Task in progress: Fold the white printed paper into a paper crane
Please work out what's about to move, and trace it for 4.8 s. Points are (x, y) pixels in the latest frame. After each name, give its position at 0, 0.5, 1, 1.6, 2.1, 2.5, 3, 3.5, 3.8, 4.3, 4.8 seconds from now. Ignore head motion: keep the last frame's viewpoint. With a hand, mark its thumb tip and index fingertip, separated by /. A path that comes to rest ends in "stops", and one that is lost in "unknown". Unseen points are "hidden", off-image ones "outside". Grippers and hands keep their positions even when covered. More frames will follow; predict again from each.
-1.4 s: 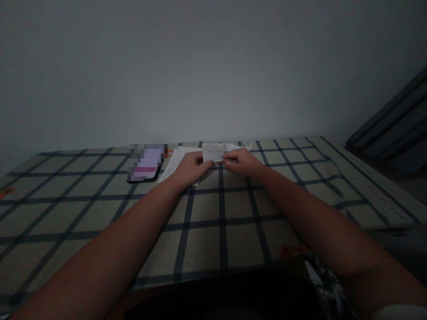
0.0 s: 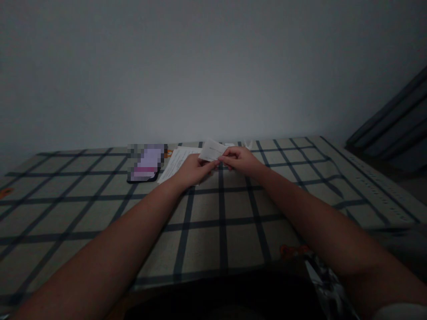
small folded white printed paper: (211, 151) (212, 152) (211, 153) (216, 147) (218, 150) (220, 147) (214, 147) (210, 150) (210, 151) (213, 153) (212, 156)
left hand: (219, 162)/(216, 169) (217, 163)/(215, 171) (213, 166)/(212, 173) (214, 154)/(213, 149) (220, 164)/(217, 150) (218, 158)/(219, 158) (209, 147)/(208, 161) (210, 149)/(209, 155) (211, 148)/(211, 153) (216, 152)/(215, 150) (208, 156)/(211, 149)
right hand: (219, 159)/(222, 162) (218, 164)/(221, 164) (221, 159)/(222, 161) (224, 158)/(227, 161) (222, 158)/(227, 162) (221, 157)/(229, 161) (222, 159)/(219, 158) (222, 155)/(222, 159) (222, 155)/(223, 160) (220, 159)/(229, 161) (223, 153)/(230, 156)

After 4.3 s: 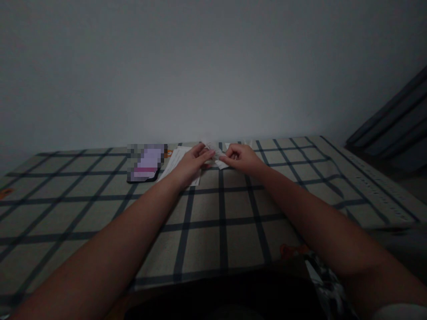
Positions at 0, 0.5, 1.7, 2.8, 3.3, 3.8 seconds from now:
small folded white printed paper: (213, 153) (211, 156) (214, 148) (215, 141) stops
left hand: (216, 151)/(215, 150) (208, 155)/(211, 149) (194, 135)/(209, 143) (214, 153)/(214, 153) stops
right hand: (219, 159)/(229, 160) (223, 152)/(229, 156) (224, 148)/(230, 158) (226, 146)/(229, 155) (225, 147)/(229, 155) (227, 145)/(228, 144)

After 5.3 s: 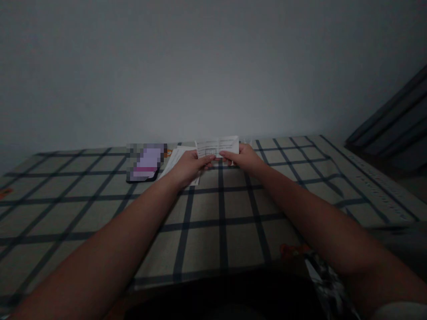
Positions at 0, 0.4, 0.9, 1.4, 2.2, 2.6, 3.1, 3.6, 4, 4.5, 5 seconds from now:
small folded white printed paper: (218, 148) (217, 147) (216, 147) (216, 146) (217, 147) (217, 147) (212, 140) (214, 136) (215, 135) (214, 135) (211, 136)
left hand: (216, 158)/(217, 155) (217, 156)/(217, 157) (216, 156)/(217, 154) (216, 156)/(217, 154) (219, 159)/(217, 157) (217, 159)/(215, 159) (210, 151)/(208, 154) (204, 143)/(202, 147) (200, 141)/(197, 143) (208, 145)/(209, 149) (209, 146)/(208, 151)

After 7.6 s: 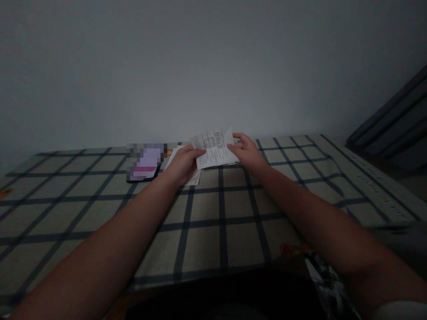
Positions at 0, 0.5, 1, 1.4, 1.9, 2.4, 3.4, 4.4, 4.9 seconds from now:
small folded white printed paper: (215, 148) (211, 144) (217, 137) (217, 137) (214, 142) (216, 150) (217, 158) stops
left hand: (208, 153)/(210, 146) (200, 151)/(204, 143) (205, 153)/(210, 145) (207, 146)/(207, 148) (209, 148)/(207, 152) (213, 154)/(212, 158) (215, 155)/(217, 158) (216, 158)/(217, 150) (216, 161)/(218, 144)
right hand: (227, 145)/(228, 139) (232, 148)/(222, 143) (229, 142)/(227, 149) (227, 144)/(231, 130) (224, 147)/(230, 154) (221, 153)/(227, 159) (220, 159)/(220, 159) (227, 145)/(229, 152) (222, 153)/(222, 151)

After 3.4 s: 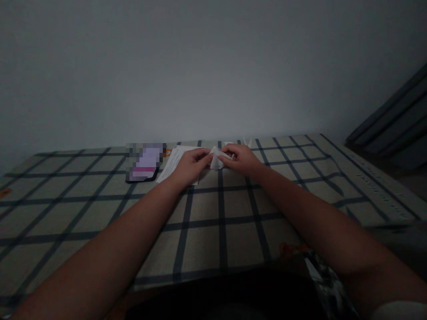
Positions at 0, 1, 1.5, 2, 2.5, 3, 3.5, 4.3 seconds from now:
left hand: (215, 155)/(216, 158) (216, 158)/(217, 150) (216, 161)/(218, 144) (216, 163)/(219, 144) (218, 159)/(219, 151) (215, 157)/(214, 156) (218, 159)/(217, 160) (216, 160)/(216, 161)
right hand: (220, 159)/(219, 159) (226, 145)/(228, 152) (222, 153)/(222, 151) (222, 155)/(220, 154) stops

